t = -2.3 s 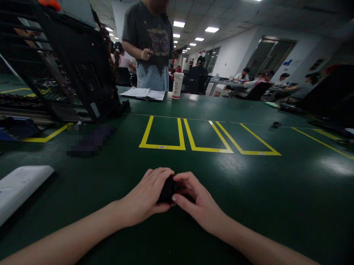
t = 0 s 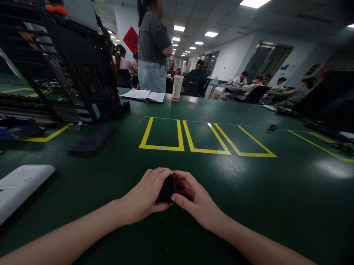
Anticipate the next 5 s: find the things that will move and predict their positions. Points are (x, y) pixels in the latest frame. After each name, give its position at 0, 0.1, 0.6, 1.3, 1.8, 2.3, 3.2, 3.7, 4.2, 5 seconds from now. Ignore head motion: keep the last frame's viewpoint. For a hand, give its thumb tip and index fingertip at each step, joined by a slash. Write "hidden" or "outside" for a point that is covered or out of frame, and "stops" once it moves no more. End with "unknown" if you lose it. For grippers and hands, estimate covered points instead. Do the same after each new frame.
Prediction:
right hand: (173, 198)/(171, 177) (172, 200)/(170, 180) (172, 199)/(170, 177) (173, 203)/(171, 184) (173, 201)/(172, 182) (173, 200)/(171, 180) (174, 199)/(172, 185) (173, 201)/(173, 185) stops

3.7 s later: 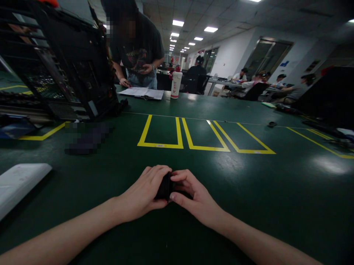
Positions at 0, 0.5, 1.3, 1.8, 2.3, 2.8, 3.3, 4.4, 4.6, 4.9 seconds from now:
left hand: (164, 199)/(175, 173) (164, 200)/(175, 173) (167, 199)/(175, 173) (167, 199)/(175, 174) (167, 199)/(175, 173) (166, 199)/(175, 173) (166, 199)/(176, 174) (165, 206)/(176, 176) (165, 203)/(174, 170) (165, 207)/(177, 175)

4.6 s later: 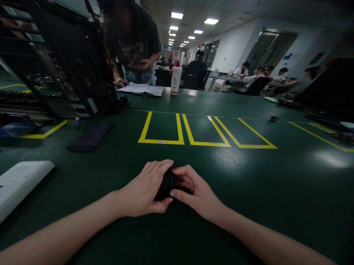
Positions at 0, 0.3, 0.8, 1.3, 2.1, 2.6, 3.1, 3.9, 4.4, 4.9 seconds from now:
left hand: (168, 198)/(176, 165) (167, 201)/(178, 170) (167, 201)/(178, 172) (169, 199)/(176, 169) (170, 200)/(178, 169) (169, 199)/(177, 172) (169, 199)/(177, 172) stops

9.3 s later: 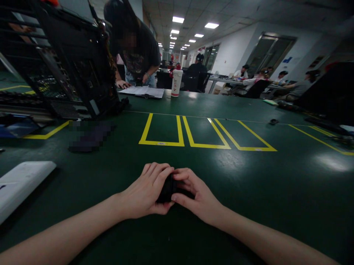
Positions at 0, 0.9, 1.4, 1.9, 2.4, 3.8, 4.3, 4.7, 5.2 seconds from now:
right hand: (174, 198)/(172, 181) (173, 195)/(171, 175) (174, 194)/(171, 175) (174, 194)/(171, 173) (174, 193)/(172, 173) (177, 197)/(173, 182) (177, 200)/(173, 182) (176, 199)/(173, 179) (176, 196)/(173, 176)

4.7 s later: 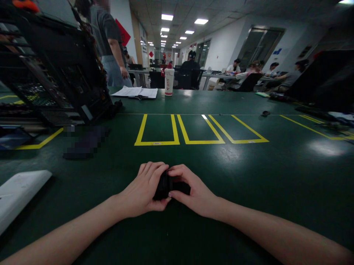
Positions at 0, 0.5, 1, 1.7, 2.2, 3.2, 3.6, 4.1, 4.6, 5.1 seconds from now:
right hand: (172, 195)/(167, 176) (171, 193)/(167, 174) (171, 193)/(167, 173) (174, 193)/(168, 176) (173, 196)/(170, 188) (172, 195)/(169, 177) (172, 194)/(166, 174) stops

